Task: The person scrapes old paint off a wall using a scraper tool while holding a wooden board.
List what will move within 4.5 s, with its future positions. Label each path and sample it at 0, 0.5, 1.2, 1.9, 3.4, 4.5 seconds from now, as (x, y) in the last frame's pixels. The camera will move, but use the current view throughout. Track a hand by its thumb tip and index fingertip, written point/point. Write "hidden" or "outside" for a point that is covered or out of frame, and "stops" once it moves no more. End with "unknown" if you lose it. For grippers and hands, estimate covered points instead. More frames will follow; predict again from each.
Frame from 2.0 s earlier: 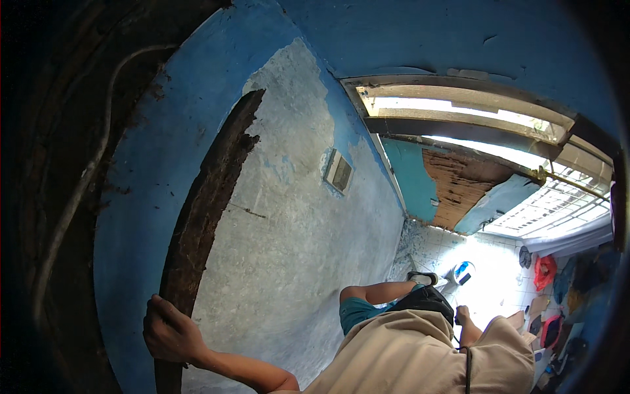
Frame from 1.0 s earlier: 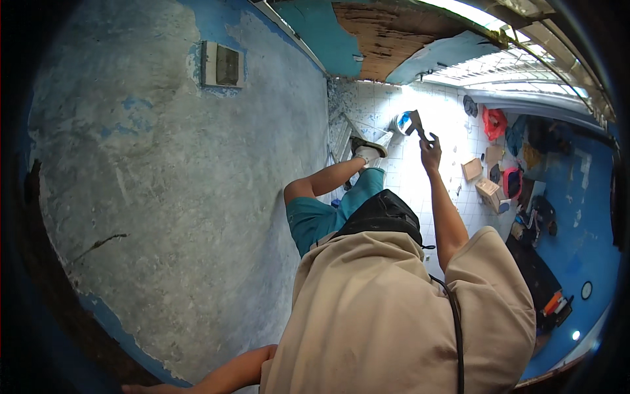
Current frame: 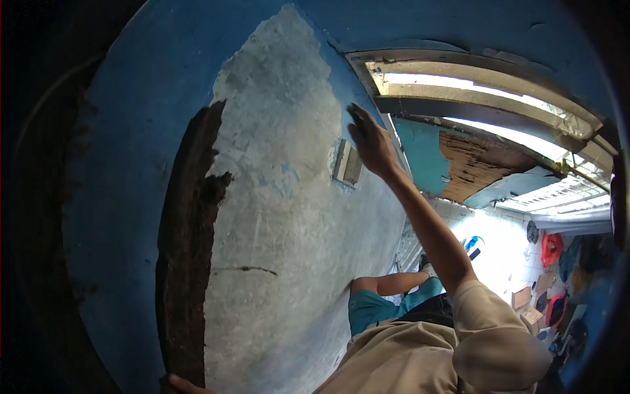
metal paint scraper: (358, 118) (331, 70) (315, 55) (300, 17) (298, 32) (302, 11)
right hand: (355, 127)/(356, 109) (336, 79)/(335, 78) (326, 61)/(326, 64) (309, 29)/(308, 31) (305, 40)/(303, 34) (301, 21)/(302, 17)

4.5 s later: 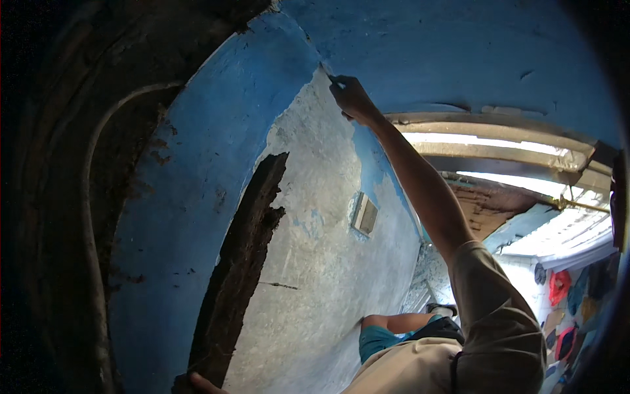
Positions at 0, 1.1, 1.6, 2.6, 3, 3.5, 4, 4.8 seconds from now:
metal paint scraper: (332, 79) (326, 108) (333, 80) (314, 112) (329, 107) (446, 267) (427, 244) (436, 283)
right hand: (331, 88)/(331, 84) (328, 110)/(325, 112) (334, 88)/(331, 84) (319, 119)/(317, 110) (332, 119)/(329, 113) (445, 271)/(445, 259) (432, 252)/(430, 238) (441, 292)/(439, 282)

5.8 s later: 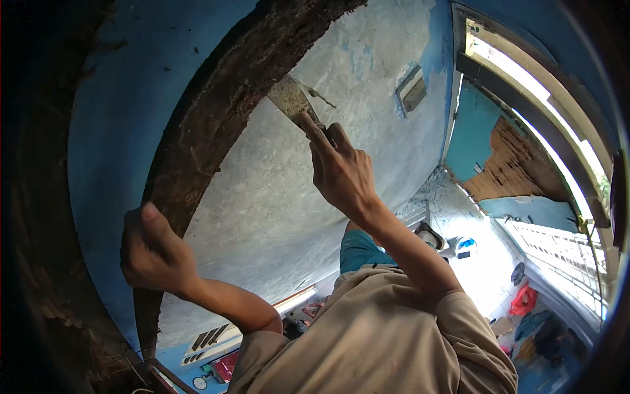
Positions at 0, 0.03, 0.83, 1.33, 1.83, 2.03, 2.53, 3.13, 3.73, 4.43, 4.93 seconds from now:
metal paint scraper: (305, 118) (305, 118) (312, 111) (319, 129) (334, 105) (355, 23) outside outside outside outside outside
left hand: (147, 199)/(161, 223) (146, 200)/(160, 224) (147, 191)/(158, 215) (151, 190)/(161, 212) (159, 201)/(160, 216) (159, 194)/(161, 210) (154, 199)/(159, 215) (152, 199)/(159, 216) (151, 194)/(158, 212) (149, 193)/(161, 223) (157, 199)/(159, 214)
right hand: (322, 151)/(308, 116) (321, 151)/(307, 115) (323, 143)/(316, 110) (325, 155)/(320, 125) (338, 120)/(331, 97) (354, 31)/(353, 26) (383, 1)/outside outside outside outside outside

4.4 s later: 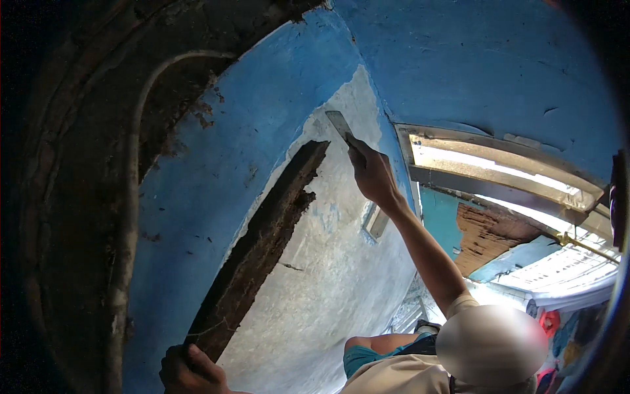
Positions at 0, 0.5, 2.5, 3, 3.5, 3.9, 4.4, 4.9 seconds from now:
metal paint scraper: (348, 136) (351, 85) (369, 101) (345, 108) (335, 98) (344, 109) (373, 71) (368, 82)
right hand: (353, 148)/(351, 136) (353, 101)/(351, 93) (370, 114)/(368, 107) (353, 115)/(351, 114) (342, 113)/(340, 108) (354, 111)/(354, 106) (365, 80)/(365, 78) (364, 86)/(364, 83)

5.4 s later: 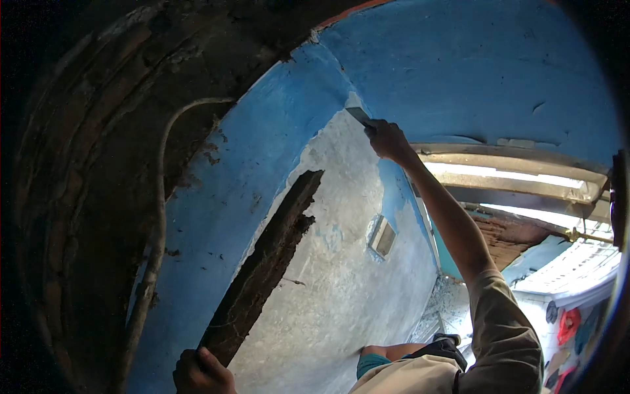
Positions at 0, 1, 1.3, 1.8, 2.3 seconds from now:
metal paint scraper: (366, 121) (352, 119) (371, 114) (377, 118) (359, 120)
right hand: (363, 128)/(364, 128) (354, 120)/(350, 131) (367, 126)/(370, 136) (370, 124)/(376, 135) (362, 123)/(367, 132)

